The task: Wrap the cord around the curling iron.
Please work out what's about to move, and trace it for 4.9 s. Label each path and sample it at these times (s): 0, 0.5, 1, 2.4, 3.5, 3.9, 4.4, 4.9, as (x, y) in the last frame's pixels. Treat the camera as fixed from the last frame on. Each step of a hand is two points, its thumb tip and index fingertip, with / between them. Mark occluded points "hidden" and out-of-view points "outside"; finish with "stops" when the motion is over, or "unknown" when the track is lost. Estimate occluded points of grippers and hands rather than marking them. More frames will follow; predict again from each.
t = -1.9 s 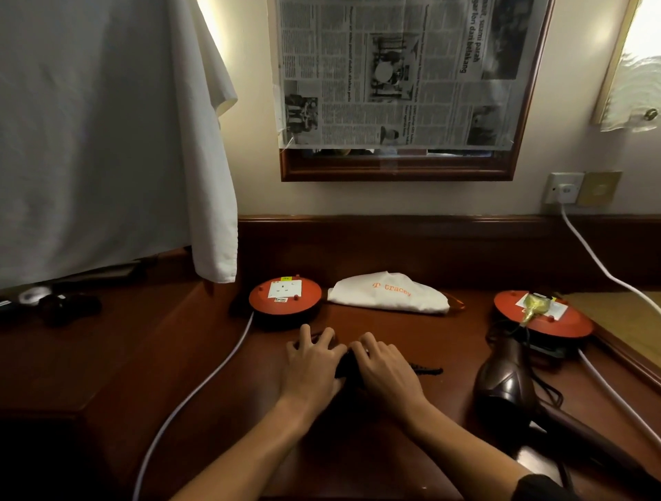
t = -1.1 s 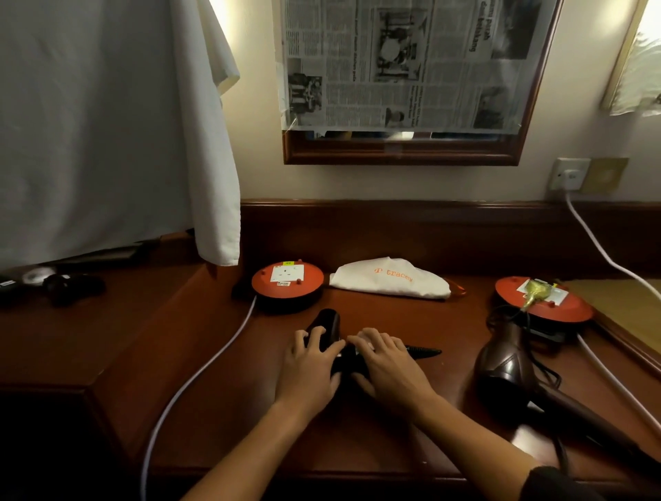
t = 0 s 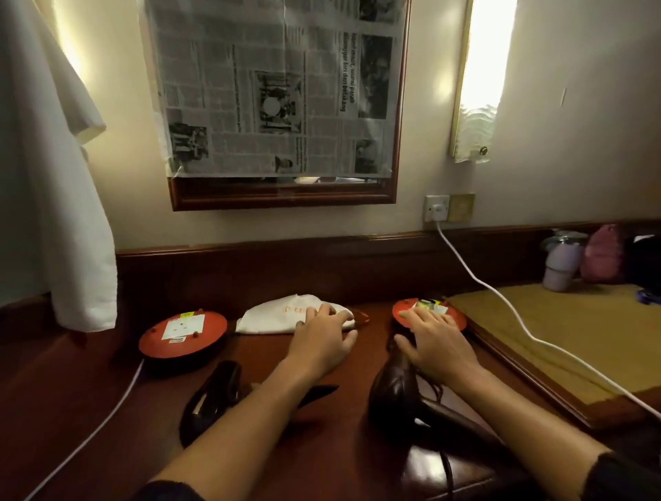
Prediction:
left hand: (356, 328)/(351, 315) (419, 311)/(414, 300) (428, 306)/(430, 300) (438, 306)/(427, 302) (405, 310)/(392, 292) (389, 327)/(387, 308) (414, 403)/(412, 374) (412, 427)/(408, 379)
right hand: (395, 335)/(399, 312) (446, 319)/(447, 308) (443, 314)/(440, 308) (445, 314)/(445, 303) (436, 312)/(441, 301) (431, 339)/(434, 330) (433, 406)/(441, 403) (463, 435)/(479, 432)

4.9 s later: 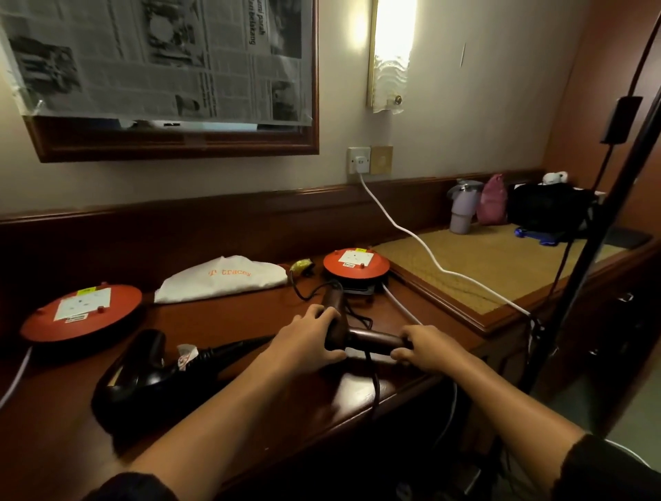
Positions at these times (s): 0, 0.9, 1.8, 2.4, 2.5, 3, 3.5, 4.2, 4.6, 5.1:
brown hair dryer with cord: (336, 333) (294, 300) (275, 289) (263, 292) (263, 294) (270, 295) (257, 290) (276, 283) (251, 262) (240, 261)
left hand: (346, 355)/(341, 315) (315, 298)/(304, 281) (286, 265)/(279, 263) (277, 254)/(267, 262) (276, 263)/(266, 262) (282, 263)/(278, 265) (264, 273)/(264, 265) (264, 295)/(274, 265) (248, 266)/(247, 245) (254, 258)/(246, 247)
right hand: (390, 354)/(403, 349) (323, 245)/(324, 214) (331, 250)/(328, 250) (286, 279)/(269, 271) (283, 281)/(271, 271) (283, 285)/(271, 275) (300, 300)/(314, 322) (291, 238)/(305, 251) (267, 258)/(264, 274) (262, 270)/(259, 289)

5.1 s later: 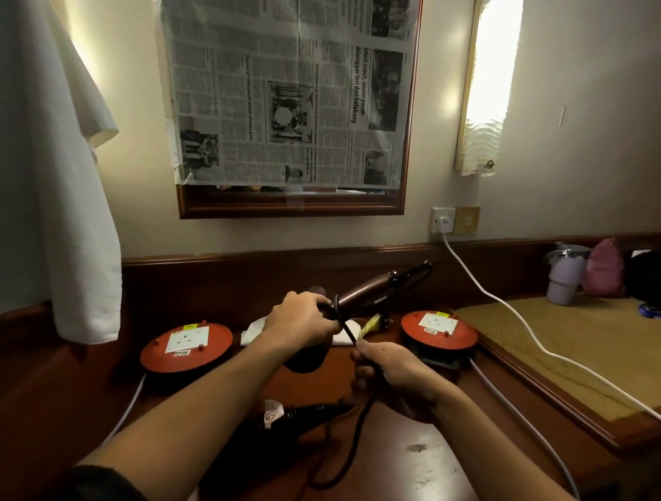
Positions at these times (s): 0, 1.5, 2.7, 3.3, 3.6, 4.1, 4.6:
brown hair dryer with cord: (322, 315) (345, 302) (363, 323) (328, 297) (329, 306) (336, 331) (350, 319)
left hand: (348, 322)/(338, 309) (363, 314)/(353, 289) (363, 342)/(374, 313) (325, 308)/(328, 279) (349, 309)/(343, 296) (357, 339)/(363, 322) (350, 331)/(358, 304)
right hand: (357, 338)/(354, 359) (376, 312)/(365, 334) (402, 312)/(411, 330) (371, 319)/(361, 308) (369, 325)/(359, 346) (391, 327)/(409, 331) (392, 300)/(400, 317)

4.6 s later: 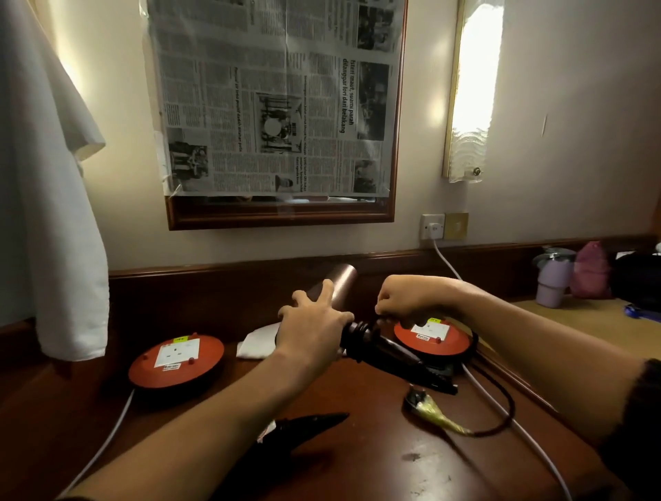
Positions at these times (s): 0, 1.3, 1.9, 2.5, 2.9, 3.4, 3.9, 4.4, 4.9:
brown hair dryer with cord: (341, 329) (351, 334) (355, 318) (342, 290) (349, 291) (357, 323) (366, 338) (347, 317) (368, 351)
left hand: (341, 341)/(348, 313) (372, 343)/(379, 328) (353, 327)/(354, 306) (358, 306)/(349, 279) (375, 293)/(369, 291) (382, 330)/(386, 319) (369, 357)/(375, 330) (357, 332)/(344, 310) (382, 362)/(366, 350)
right hand: (382, 308)/(390, 325) (402, 328)/(429, 331) (403, 305)/(399, 322) (388, 295)/(373, 309) (393, 308)/(415, 342) (398, 324)/(429, 339) (396, 305)/(413, 316) (387, 331)/(372, 314) (400, 373)/(400, 334)

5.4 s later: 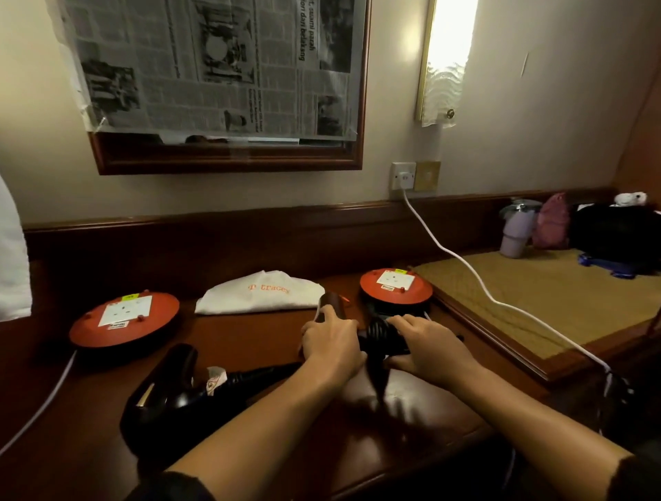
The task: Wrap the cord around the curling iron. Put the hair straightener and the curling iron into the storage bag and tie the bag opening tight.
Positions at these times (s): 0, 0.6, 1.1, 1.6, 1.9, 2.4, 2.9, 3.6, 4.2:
brown hair dryer with cord: (353, 339) (358, 362) stops
white drawstring bag: (260, 293) (260, 293) (260, 293) (260, 293) (260, 293) (268, 297) (263, 298) (269, 320) (264, 314)
left hand: (363, 351)/(351, 329) (375, 383)/(363, 346) (356, 341)/(345, 331) (258, 289)/(256, 281) (242, 279)/(242, 270) (251, 291)/(243, 272) (238, 312)/(235, 300) (270, 299)/(266, 294) (262, 295)/(261, 288)
right hand: (384, 361)/(384, 320) (394, 390)/(389, 347) (374, 339)/(374, 315) (298, 291)/(299, 274) (280, 274)/(282, 264) (281, 288)/(285, 275) (287, 305)/(282, 297) (270, 300)/(275, 295) (269, 295)/(271, 291)

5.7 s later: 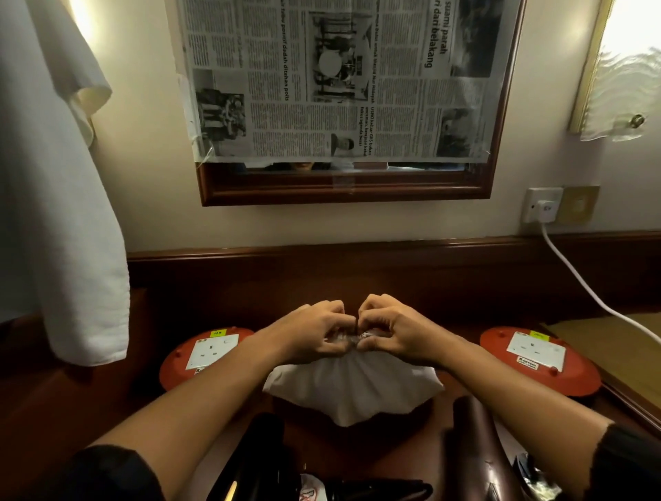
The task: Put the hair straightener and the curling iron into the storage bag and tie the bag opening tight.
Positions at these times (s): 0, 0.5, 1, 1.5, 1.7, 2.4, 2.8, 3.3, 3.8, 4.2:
black hair dryer: (260, 477) (260, 477) (260, 477) (260, 477) (260, 477) (260, 477) (260, 477) (260, 477) (276, 488) (327, 445)
white drawstring bag: (353, 380) (349, 378) (343, 367) (352, 359) (352, 371) (354, 394) (348, 398) (354, 393) (352, 394) (351, 379)
left hand: (351, 345)/(354, 339) (320, 333)/(315, 323) (275, 309)/(261, 315) (271, 337)/(272, 327) (274, 351)/(280, 335) (282, 365)/(289, 355) (294, 384)/(300, 376) (277, 390)/(288, 370) (272, 390)/(283, 376) (301, 344)/(298, 337)
right hand: (355, 346)/(359, 337) (357, 344)/(364, 348) (403, 316)/(415, 322) (409, 352)/(417, 302) (408, 367)/(418, 320) (413, 390)/(434, 370) (398, 403)/(403, 385) outside/(295, 451) outside/(282, 487) (373, 487)/(347, 453)

